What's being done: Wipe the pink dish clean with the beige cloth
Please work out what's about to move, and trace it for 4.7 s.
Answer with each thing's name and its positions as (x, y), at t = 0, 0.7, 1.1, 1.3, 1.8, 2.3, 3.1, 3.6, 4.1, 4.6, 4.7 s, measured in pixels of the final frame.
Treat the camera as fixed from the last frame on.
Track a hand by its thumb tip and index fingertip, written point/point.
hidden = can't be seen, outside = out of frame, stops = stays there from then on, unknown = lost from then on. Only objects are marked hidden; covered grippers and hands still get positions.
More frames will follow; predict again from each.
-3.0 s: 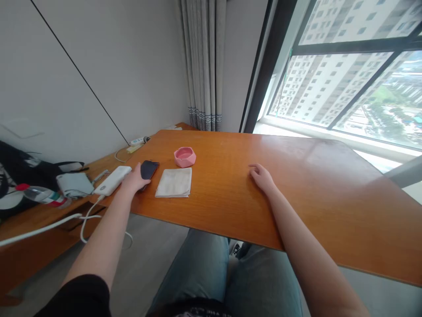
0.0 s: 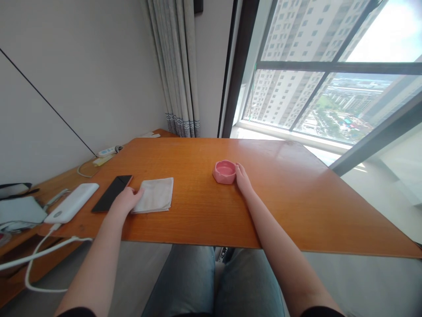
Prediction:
pink faceted dish: (225, 172) (225, 172) (225, 172) (221, 167) (218, 166) (215, 164) stops
beige cloth: (154, 195) (233, 166) (256, 150) (227, 171) (224, 164) (219, 167) (216, 168) (218, 167) stops
left hand: (144, 191)/(136, 193) (230, 157)/(215, 141) (218, 164)/(214, 158) (218, 168)/(218, 165) unknown
right hand: (236, 165)/(235, 162) (246, 158)/(232, 160) (250, 156)/(249, 150) (226, 179)/(223, 174) (220, 170)/(218, 172) (215, 175)/(216, 174) (214, 172)/(214, 175) (214, 174)/(214, 174) stops

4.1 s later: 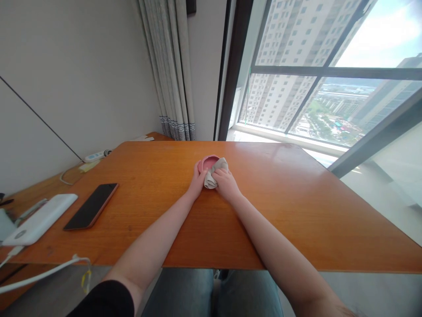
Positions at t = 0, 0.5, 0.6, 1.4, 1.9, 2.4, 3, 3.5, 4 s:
left hand: (206, 168)/(201, 161) (211, 170)/(198, 158) (209, 169)/(199, 158) (205, 169)/(197, 158) (207, 170)/(201, 159) (207, 170)/(199, 157) (206, 171)/(201, 159) (207, 170)/(201, 159) (210, 169)/(211, 162)

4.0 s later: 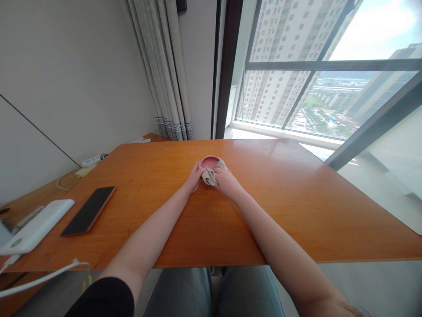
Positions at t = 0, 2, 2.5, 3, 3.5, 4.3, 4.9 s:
beige cloth: (213, 173) (210, 169) (219, 165) stops
right hand: (210, 181)/(208, 179) (214, 177)/(205, 165) (219, 171)/(216, 159) (213, 171)/(214, 160) (213, 170)/(214, 159) (217, 168)/(218, 158) (215, 171)/(215, 162)

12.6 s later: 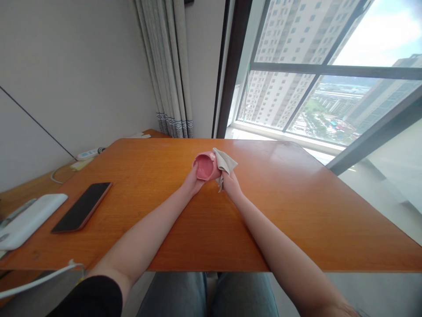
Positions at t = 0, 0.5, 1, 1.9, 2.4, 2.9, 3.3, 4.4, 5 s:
pink faceted dish: (206, 166) (213, 169) (214, 171) (203, 165) (208, 166) (243, 167) (266, 167) (269, 169) (269, 169)
beige cloth: (224, 163) (228, 163) (231, 161) (226, 165) (221, 176) stops
left hand: (199, 160)/(203, 159) (201, 160)/(208, 160) (207, 163)/(208, 163) (193, 162)/(197, 159) (195, 162)/(197, 157) (213, 178)/(215, 176) (214, 181)/(215, 177) (221, 185)/(221, 180) (219, 177)/(219, 171)
right hand: (222, 165)/(219, 159) (226, 164)/(223, 159) (229, 163)/(227, 157) (228, 164)/(224, 159) (227, 163)/(229, 155) unknown

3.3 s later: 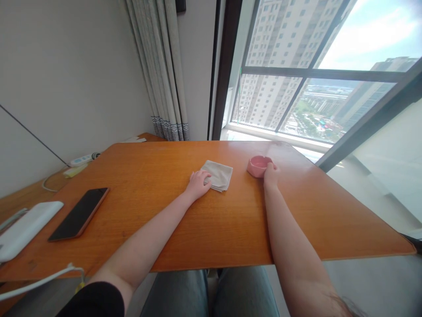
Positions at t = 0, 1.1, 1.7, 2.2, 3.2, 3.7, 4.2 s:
beige cloth: (217, 176) (217, 178) (218, 178) (192, 178) (198, 183) (198, 184) (202, 180)
left hand: (212, 182)/(212, 178) (218, 186)/(218, 181) (216, 178)/(216, 172) (173, 170)/(167, 162) (175, 173)/(176, 173) (180, 171)/(181, 166) (179, 177)/(171, 182)
right hand: (270, 164)/(267, 166) (226, 177)/(228, 169) (226, 168)/(229, 160) (211, 183)/(213, 173) (210, 183)/(212, 174) (209, 183)/(214, 173) (210, 181)/(218, 171)

